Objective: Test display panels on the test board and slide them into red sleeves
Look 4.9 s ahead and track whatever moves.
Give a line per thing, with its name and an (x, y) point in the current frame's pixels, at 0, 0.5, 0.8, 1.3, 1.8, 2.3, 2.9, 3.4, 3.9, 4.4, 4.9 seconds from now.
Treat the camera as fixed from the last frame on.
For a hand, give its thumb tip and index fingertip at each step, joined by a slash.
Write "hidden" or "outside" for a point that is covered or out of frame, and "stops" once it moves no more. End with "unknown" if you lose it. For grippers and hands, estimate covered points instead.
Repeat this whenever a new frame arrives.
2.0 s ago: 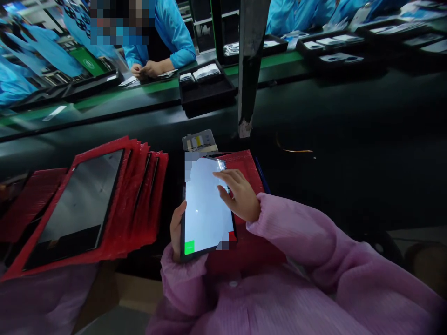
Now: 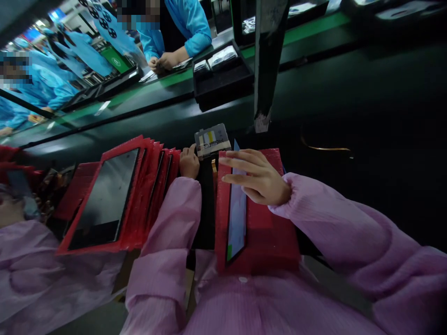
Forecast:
display panel with silver back: (237, 207) (261, 210) (242, 207) (241, 206) (243, 209) (240, 208) (246, 208) (249, 205) (261, 195) (248, 195) (248, 191)
left hand: (193, 155)/(195, 144) (192, 156)/(194, 149) (197, 156)/(197, 148) (199, 156)/(196, 145) (199, 156)/(198, 146) (200, 156)/(199, 146) (194, 161)/(193, 152) (221, 257)/(221, 243) (225, 243)/(216, 225) (219, 244)/(217, 232) (230, 235)/(229, 226)
right hand: (240, 180)/(224, 181) (255, 188)/(250, 187) (237, 186)/(229, 182) (232, 189)/(229, 183) (237, 189)/(236, 185) (236, 190)/(231, 183) (237, 188)/(235, 187) (242, 187)/(254, 184) (269, 177)/(270, 170) (263, 183)/(264, 178) (253, 217)/(252, 215)

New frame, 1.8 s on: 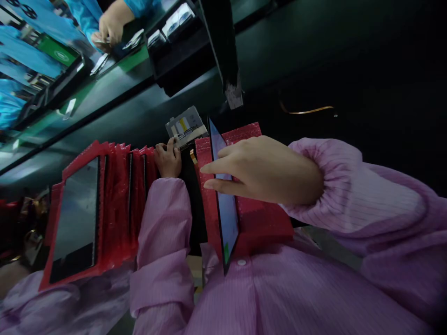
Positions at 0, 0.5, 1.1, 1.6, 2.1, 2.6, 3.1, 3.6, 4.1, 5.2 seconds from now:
display panel with silver back: (225, 199) (220, 199) (224, 199) (229, 195) (243, 179) (232, 181) (231, 176) (231, 176) (231, 176) (230, 180)
red bubble sleeve: (244, 205) (244, 205) (244, 205) (244, 205) (244, 205) (244, 205) (244, 205) (244, 205) (244, 205) (244, 236)
gold flex ribbon cable: (195, 163) (195, 163) (195, 163) (195, 163) (195, 163) (195, 163) (195, 163) (214, 175) (214, 178) (212, 200)
left hand: (176, 149)/(173, 138) (176, 149)/(173, 138) (170, 157)/(167, 146) (214, 249)/(212, 236) (217, 234)/(205, 218) (212, 236)/(207, 225) (221, 224)/(219, 216) (222, 225)/(218, 214) (222, 220)/(218, 209) (212, 235)/(212, 220)
right hand: (208, 182)/(210, 176) (206, 184)/(203, 176) (206, 182)/(208, 180) (213, 178)/(231, 170) (246, 159)/(247, 150) (243, 166)/(244, 160) (239, 203)/(239, 201) (233, 213)/(231, 213) (236, 214)/(234, 213) (268, 185)/(268, 187)

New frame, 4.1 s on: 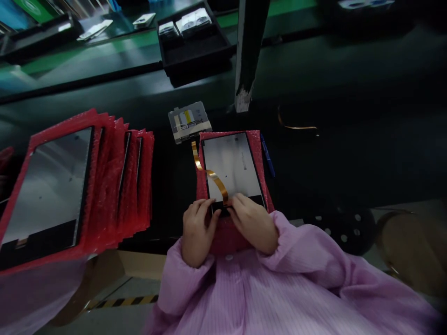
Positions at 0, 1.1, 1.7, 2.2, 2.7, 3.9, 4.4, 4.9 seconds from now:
display panel with silver back: (232, 171) (231, 174) (242, 179) (37, 147) outside (54, 181) stops
red bubble sleeve: (258, 172) (239, 227) (292, 166) outside (44, 210) (77, 208) stops
gold flex ribbon cable: (210, 173) (191, 187) stops
blue pen: (267, 155) (267, 155) (267, 155) (267, 155) (267, 155) (267, 155) (266, 161) (265, 168)
left hand: (219, 211)/(216, 201) (209, 224)/(212, 209) (210, 227)/(188, 196) outside outside (205, 206)/(194, 188) (191, 190)/(186, 176) (187, 218)/(187, 208)
right hand: (233, 206)/(230, 205) (263, 183)/(263, 185) (279, 201)/(294, 192) unknown

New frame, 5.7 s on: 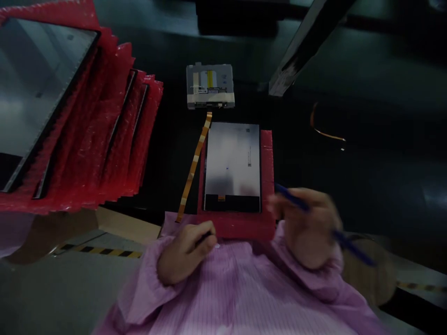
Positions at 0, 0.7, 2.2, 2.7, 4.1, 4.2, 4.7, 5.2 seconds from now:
gold flex ribbon cable: (195, 164) (195, 164) (195, 164) (194, 169) (218, 153) (216, 152) (222, 137) (223, 136)
blue pen: (323, 224) (255, 204) (278, 164) (284, 130) stops
left hand: (216, 235)/(207, 246) (226, 238)/(228, 247) (215, 235)/(212, 198) (171, 210)/(180, 218) (220, 196)/(219, 196) (217, 194)/(219, 194) (209, 197)/(212, 192) (213, 202)/(217, 194)
right hand: (323, 205)/(303, 191) (232, 190)/(240, 203) (252, 176)/(241, 178) (254, 153)/(258, 134) (211, 204)/(205, 199) (210, 192)/(200, 192) (217, 169)/(214, 165) (218, 173)/(215, 173)

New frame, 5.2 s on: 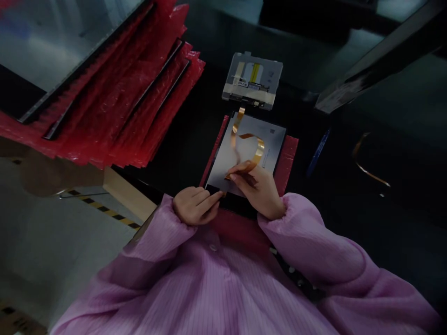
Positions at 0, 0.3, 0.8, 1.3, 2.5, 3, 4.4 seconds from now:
gold flex ribbon cable: (249, 137) (244, 142) (244, 142) (238, 149) stops
right hand: (232, 174)/(228, 173) (230, 179)/(225, 177) (228, 183)/(225, 181) (223, 187)/(227, 183) (227, 186)/(224, 183) (225, 189)/(221, 188) (225, 190)/(223, 191)

